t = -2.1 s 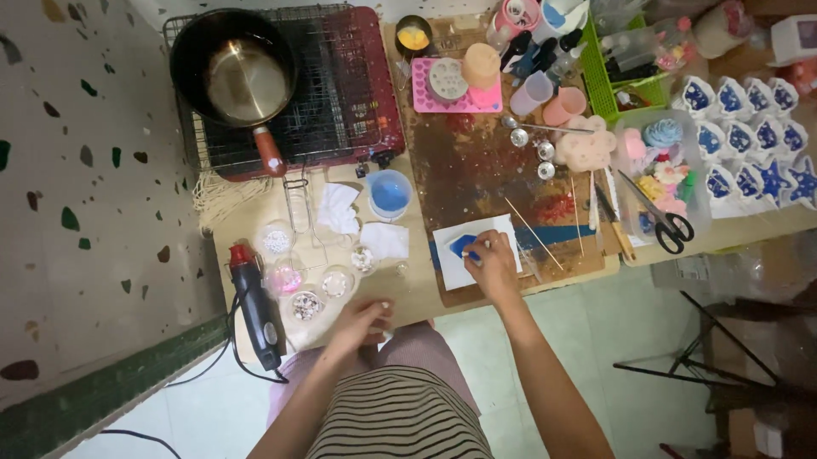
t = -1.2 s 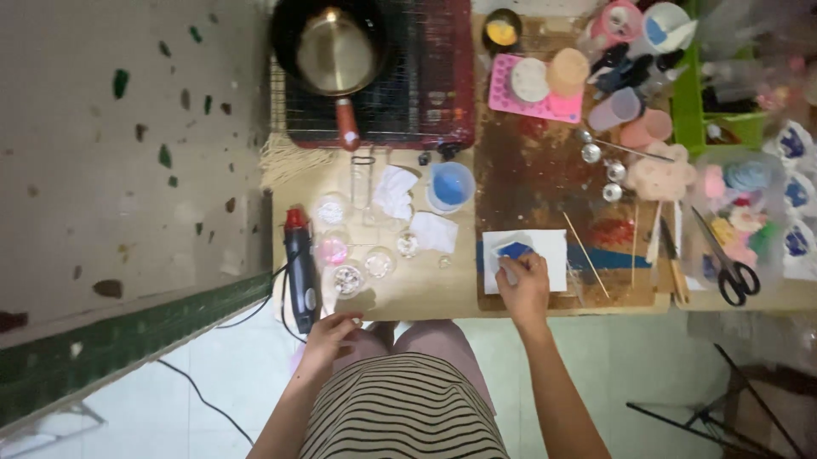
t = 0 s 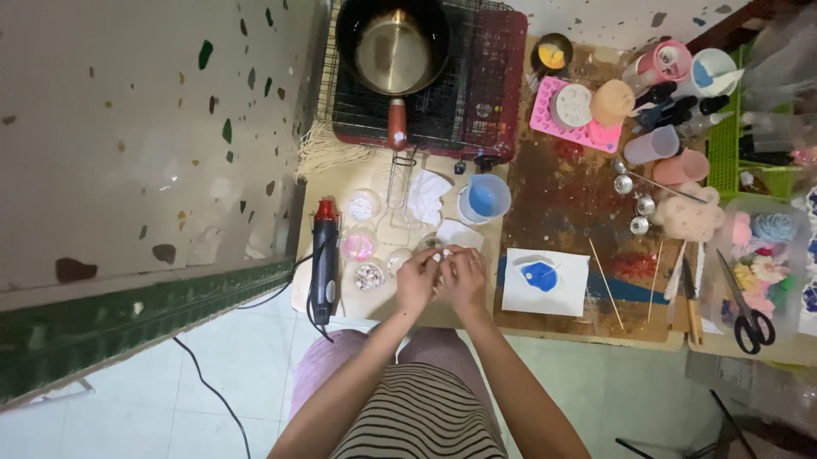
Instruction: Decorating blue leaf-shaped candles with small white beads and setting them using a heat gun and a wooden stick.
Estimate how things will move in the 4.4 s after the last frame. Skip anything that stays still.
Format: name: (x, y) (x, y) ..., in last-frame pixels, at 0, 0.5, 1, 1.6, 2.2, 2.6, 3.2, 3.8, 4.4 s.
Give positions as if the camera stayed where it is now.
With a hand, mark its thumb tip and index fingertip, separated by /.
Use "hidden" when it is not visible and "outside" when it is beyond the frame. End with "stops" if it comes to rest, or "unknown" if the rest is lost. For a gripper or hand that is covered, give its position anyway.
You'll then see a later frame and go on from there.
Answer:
left hand: (435, 260)/(439, 252) (434, 259)/(438, 252) (432, 260)/(436, 259) (434, 290)/(440, 287) (371, 320)/(381, 316) (362, 321)/(368, 314) (381, 307)/(382, 304) (385, 301)/(390, 298) (388, 305)/(392, 304)
right hand: (445, 259)/(451, 260) (448, 263)/(452, 264) (451, 260)/(456, 249) (542, 286)/(542, 279) (544, 274)/(542, 259) (502, 301)/(502, 291) (391, 268)/(387, 264) stops

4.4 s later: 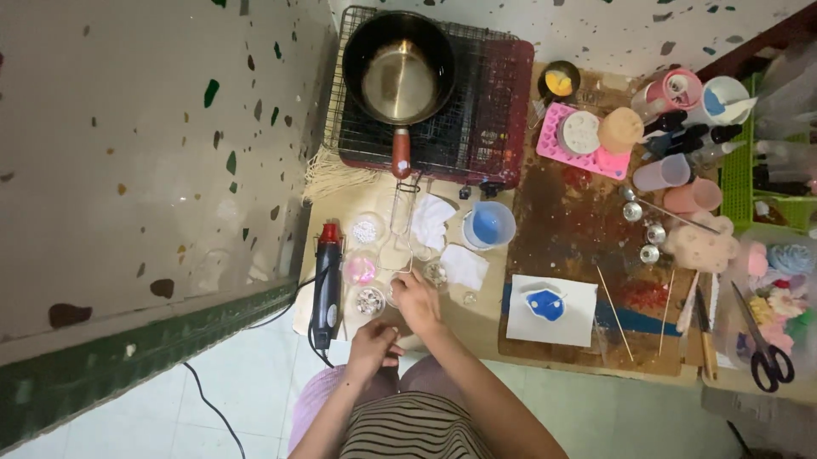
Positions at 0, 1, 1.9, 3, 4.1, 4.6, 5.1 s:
left hand: (393, 329)/(397, 328) (456, 310)/(457, 309) (391, 307)/(387, 307) (391, 307)/(389, 281) (386, 322)/(376, 288) (359, 329)/(346, 302) (370, 318)/(347, 286)
right hand: (398, 291)/(396, 286) (540, 308)/(544, 300) (522, 318)/(522, 304) (397, 288)/(401, 292) (551, 311)/(555, 306) (554, 313)/(560, 310) (383, 313)/(375, 302)

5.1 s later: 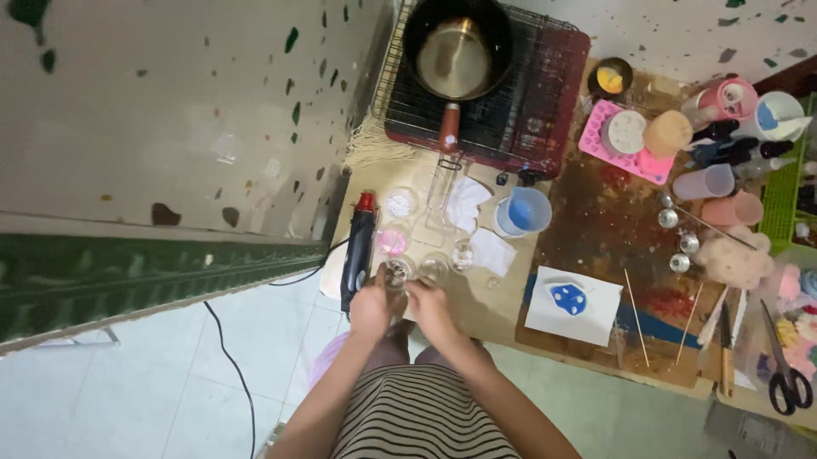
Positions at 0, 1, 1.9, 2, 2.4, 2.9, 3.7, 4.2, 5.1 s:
small clear jar of white beads: (400, 203) (400, 203) (395, 197) (390, 200) (396, 267) (478, 338) (462, 320) (454, 321) (453, 308)
left hand: (400, 296)/(381, 262) (380, 250)/(373, 246) (372, 269)/(371, 255) (370, 265)/(370, 255) (372, 258)/(395, 263) (472, 330)/(482, 335) (457, 302)/(465, 311) (449, 304)/(453, 312) (446, 299)/(445, 297)
right hand: (414, 293)/(408, 281) (395, 226)/(396, 210) (394, 241)/(393, 210) (392, 246)/(390, 213) (417, 299)/(414, 275) (483, 361)/(490, 346) (572, 316)/(575, 305) (588, 311)/(588, 300) (572, 342)/(578, 330)

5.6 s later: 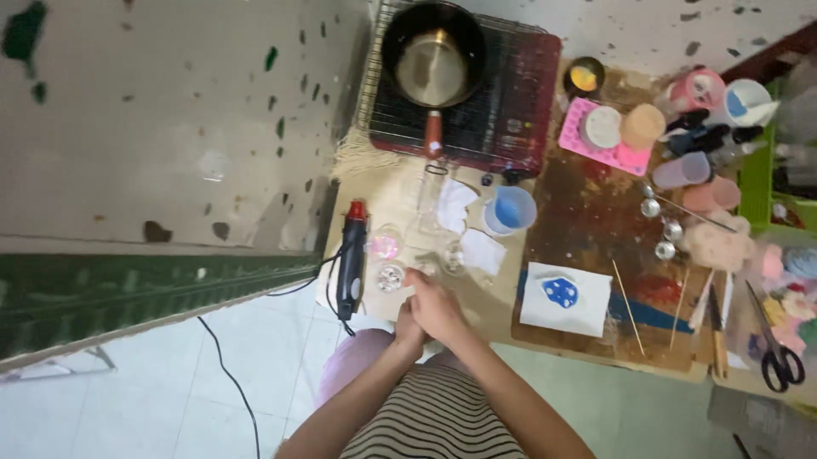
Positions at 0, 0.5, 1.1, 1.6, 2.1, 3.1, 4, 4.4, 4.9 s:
left hand: (427, 299)/(428, 299) (400, 330)/(404, 318) (407, 327)/(409, 317) (404, 320)/(407, 316) (405, 323)/(409, 317) (405, 321)/(411, 314) (408, 319)/(412, 318) (407, 319)/(412, 321) (397, 330)/(402, 330)
right hand: (419, 293)/(411, 277) (393, 277)/(385, 258) (469, 307)/(473, 297) (580, 305)/(595, 314) (573, 296)/(584, 293) (582, 287)/(580, 280) (588, 291)/(592, 285) (507, 306)/(510, 296) (387, 294)/(388, 265)

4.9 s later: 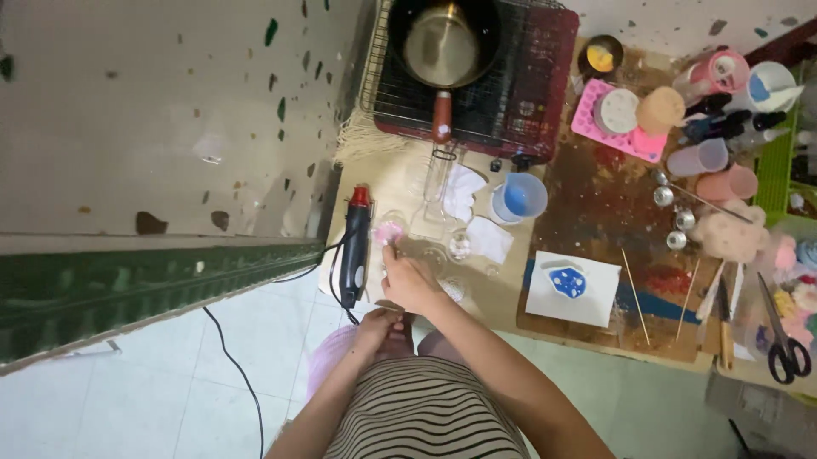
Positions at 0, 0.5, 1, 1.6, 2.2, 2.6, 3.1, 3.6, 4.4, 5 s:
left hand: (396, 314)/(401, 314) (389, 319)/(393, 321) (399, 318)/(402, 321) (403, 314)/(407, 315) (399, 314)/(402, 311) (399, 314)/(402, 314) (397, 313)/(402, 314) (396, 314)/(402, 315) (387, 317)/(388, 316) (394, 322)/(413, 295)
right hand: (387, 278)/(388, 248) (383, 272)/(384, 243) (485, 304)/(491, 300) (580, 297)/(602, 310) (585, 281)/(604, 284) (581, 279)/(599, 277) (582, 287)/(593, 285) (571, 289)/(589, 289) (585, 293)/(596, 293) (597, 298)/(604, 295)

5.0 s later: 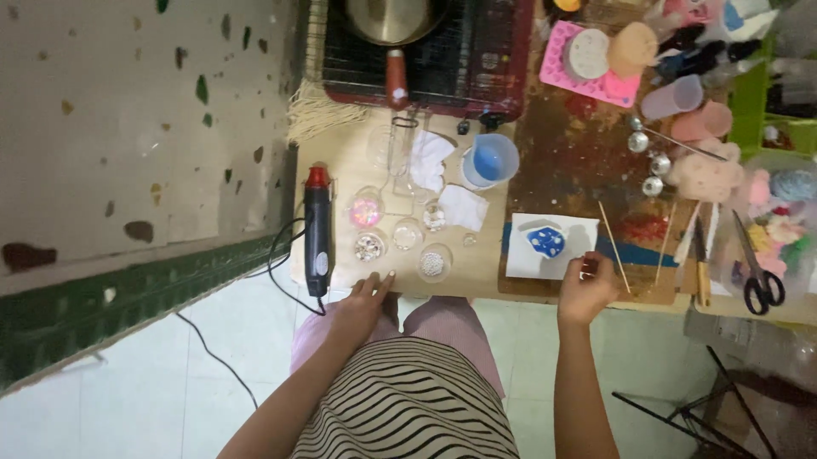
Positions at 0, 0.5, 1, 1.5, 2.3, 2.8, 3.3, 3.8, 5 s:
thin wooden stick: (614, 247) (614, 247) (614, 247) (614, 247) (614, 247) (612, 246) (622, 238) (572, 246) (562, 248)
left hand: (374, 304)/(391, 274) (443, 294)/(442, 281) (532, 244)/(533, 239) (538, 246)/(540, 239) (528, 243)/(530, 235) (537, 234)/(542, 225) (529, 218)/(520, 212) (547, 242)/(566, 231) (540, 251)/(536, 232)
right hand: (580, 259)/(586, 256) (573, 265)/(588, 257) (569, 271)/(581, 261) (562, 273)/(574, 262) (571, 265)/(581, 256) (610, 276)/(615, 272) (625, 270)/(628, 263) (586, 255)/(584, 248) (573, 260)/(574, 255)

